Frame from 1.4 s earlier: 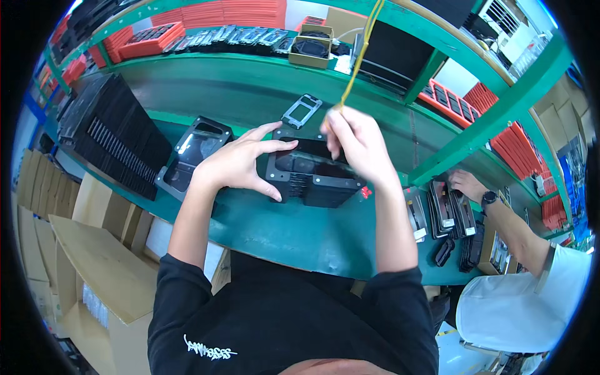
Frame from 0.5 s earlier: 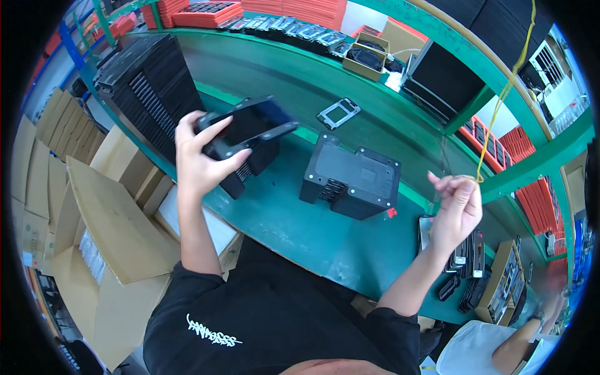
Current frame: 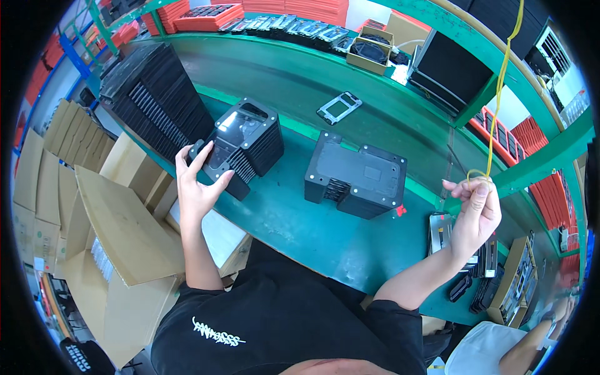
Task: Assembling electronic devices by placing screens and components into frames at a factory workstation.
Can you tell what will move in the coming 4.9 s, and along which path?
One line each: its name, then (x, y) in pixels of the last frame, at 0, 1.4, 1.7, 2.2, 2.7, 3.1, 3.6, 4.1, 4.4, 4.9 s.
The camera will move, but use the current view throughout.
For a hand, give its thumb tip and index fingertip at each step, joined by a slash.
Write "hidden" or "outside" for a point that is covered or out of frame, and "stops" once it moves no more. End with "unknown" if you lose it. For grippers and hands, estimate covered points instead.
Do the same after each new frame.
small tool on yellow cord: (480, 178) (475, 200) (491, 197) (482, 195) (476, 194) (482, 197) (409, 129) stops
silver phone mid-frame: (339, 107) (329, 107) (348, 84) (378, 172) (372, 174) (360, 170) stops
phone screen with flex cable: (440, 234) (440, 234) (440, 234) (440, 234) (440, 234) (440, 234) (440, 234) (434, 236) (368, 235) (339, 234)
left hand: (232, 174)/(211, 140) (321, 101)/(321, 101) (336, 78)/(335, 76) (362, 162)/(370, 158) (356, 179)/(365, 175) (341, 158)/(394, 158) (355, 194)/(379, 140) (353, 271)/(370, 235) (350, 268)/(360, 216) (317, 255)/(343, 233)
right hand: (484, 184)/(465, 187) (461, 196)/(462, 197) (472, 197)/(471, 200) (469, 192)/(466, 195) (458, 191)/(462, 194) (465, 197)/(464, 199) (460, 209)/(465, 198) (417, 255)/(426, 243) (364, 245)/(367, 229) (407, 224)/(406, 224)

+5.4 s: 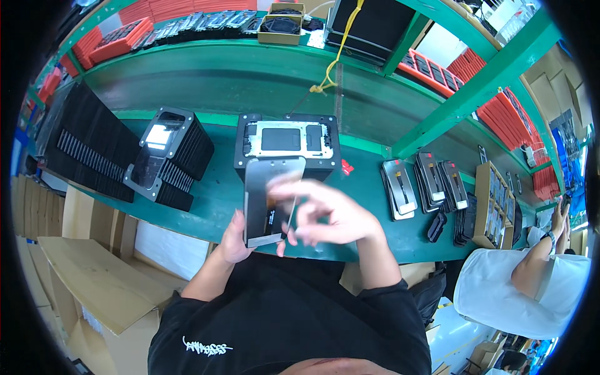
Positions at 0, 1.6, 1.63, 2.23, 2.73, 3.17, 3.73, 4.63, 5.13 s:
small tool on yellow cord: (317, 89) (317, 89) (317, 89) (317, 89) (317, 89) (317, 89) (317, 89) (282, 154) (246, 179)
phone screen with flex cable: (272, 201) (295, 130) (295, 130) (292, 139) (291, 139) (282, 141) (298, 133) (290, 136) (285, 141)
left hand: (226, 205)/(278, 191) (282, 150)/(288, 99) (283, 150)/(288, 99) (282, 160)/(286, 105) (280, 159)/(284, 106) (248, 146)/(246, 110) (246, 161)/(255, 115) (248, 162)/(262, 133) (259, 169)/(259, 123)
right hand: (297, 233)/(274, 190) (355, 121)/(351, 119) (354, 120)/(350, 120) (325, 141)/(335, 143) (322, 142)/(343, 149) (325, 144)/(339, 144) (256, 161)/(265, 152) (273, 185)/(276, 187) (246, 200)/(250, 195)

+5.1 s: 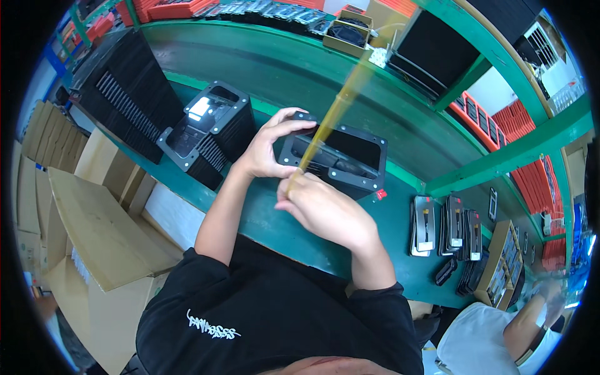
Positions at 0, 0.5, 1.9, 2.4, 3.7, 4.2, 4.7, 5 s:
black fixture tray: (333, 154) (213, 115) (205, 116) stops
small tool on yellow cord: (295, 180) (423, 165) (450, 167) (453, 160) (411, 123) stops
phone screen with flex cable: (335, 152) (216, 110) (205, 114) stops
left hand: (303, 173)/(315, 127) (219, 153)/(197, 115) outside (235, 259)/(248, 259) (139, 290)/(140, 294) (126, 236)/(121, 244) (129, 239)/(118, 238) (121, 240)/(103, 243)
right hand: (284, 199)/(289, 195) (403, 179)/(395, 180) (428, 165)/(429, 169) (432, 159)/(433, 150) (410, 130)/(403, 120) (429, 137)/(422, 127) (420, 144)/(413, 136) (427, 147)/(417, 137)

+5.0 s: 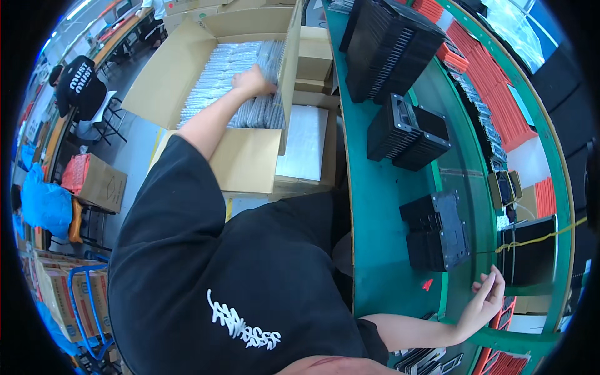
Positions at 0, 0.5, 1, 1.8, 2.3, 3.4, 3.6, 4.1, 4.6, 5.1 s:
bundle of bubble wrap sleeves: (262, 89) (244, 113) (396, 237) (417, 254) (390, 207) (383, 145) (393, 111) (354, 177) (351, 238) (398, 263)
yellow rubber band: hidden hidden (378, 259) (410, 264) (383, 215) (351, 225) (335, 234) outside outside outside
left hand: (269, 89)/(254, 72) (263, 137)/(213, 47) (398, 243)/(443, 191) (417, 226)/(427, 240) (388, 181)/(402, 200) (375, 111)/(391, 122) (371, 84)/(384, 84) (369, 155)/(388, 179) (382, 197)/(382, 224) (374, 276)/(427, 235)
right hand: (493, 275)/(491, 267) (491, 284)/(490, 275) (482, 285)/(483, 276) (397, 280)/(436, 285) (392, 232)/(410, 235) (337, 241)/(346, 255) (354, 251)/(358, 260) outside (391, 297)/(417, 289) (368, 264)/(405, 267)

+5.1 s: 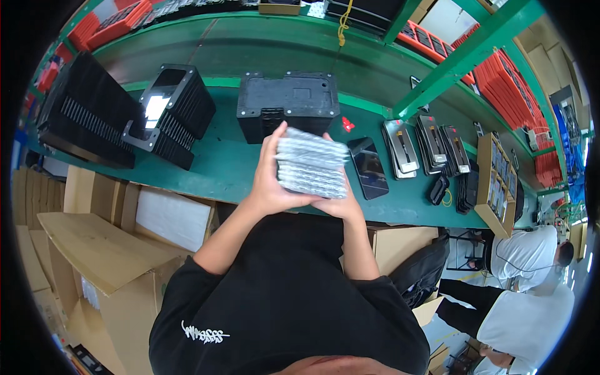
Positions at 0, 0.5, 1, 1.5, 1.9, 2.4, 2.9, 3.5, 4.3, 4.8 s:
bundle of bubble wrap sleeves: (311, 165) (329, 158) (329, 149) (329, 149) (350, 138) (439, 204) (314, 212) (417, 172) (362, 117) hidden
stack of phone screens: hidden hidden hidden hidden hidden (318, 171) (319, 175) (410, 135) (406, 139) (403, 142)
left hand: (314, 210)/(287, 129) (324, 211)/(285, 125) (320, 206)/(272, 103) (312, 217)/(265, 103) (316, 201)/(298, 141) (327, 186)/(315, 148) (319, 185)/(316, 162) (407, 131)/(408, 110) (351, 186)/(331, 100) unknown
right hand: (303, 200)/(320, 151) (335, 197)/(346, 145) (343, 198)/(355, 134) (330, 186)/(352, 118) (366, 164)/(372, 113) (449, 173)/(442, 131) (322, 238)/(329, 187) (445, 165)/(430, 158) (418, 120)/(399, 82) (407, 103)/(314, 123)

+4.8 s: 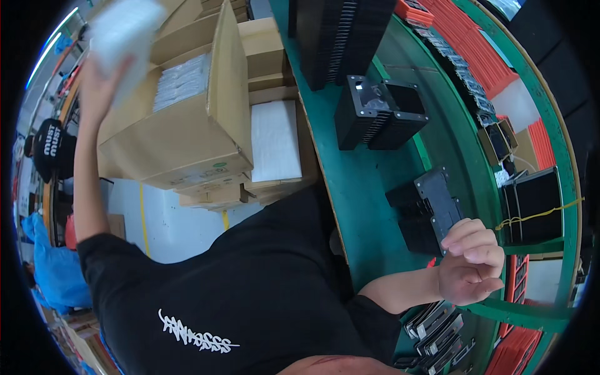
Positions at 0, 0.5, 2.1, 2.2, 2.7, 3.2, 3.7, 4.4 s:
bundle of bubble wrap sleeves: (124, 37) (186, 164) hidden hidden hidden hidden hidden hidden
black glossy phone screen: (412, 297) (412, 297) (412, 297) (412, 297) (412, 297) (412, 293) (450, 214) (442, 206)
left hand: (125, 67)/(115, 49) (177, 171)/(186, 161) (269, 235)/(270, 225) (262, 222)/(263, 210) (302, 229)/(312, 228) (379, 289)/(405, 274) (441, 202)/(452, 182) (423, 190)/(441, 181)
right hand: (499, 299)/(470, 260) (503, 287)/(476, 253) (515, 306)/(513, 296) (515, 307)/(513, 297) (440, 281)/(449, 280) (402, 287)/(434, 295) (458, 243)/(465, 239) (440, 237)/(455, 229)

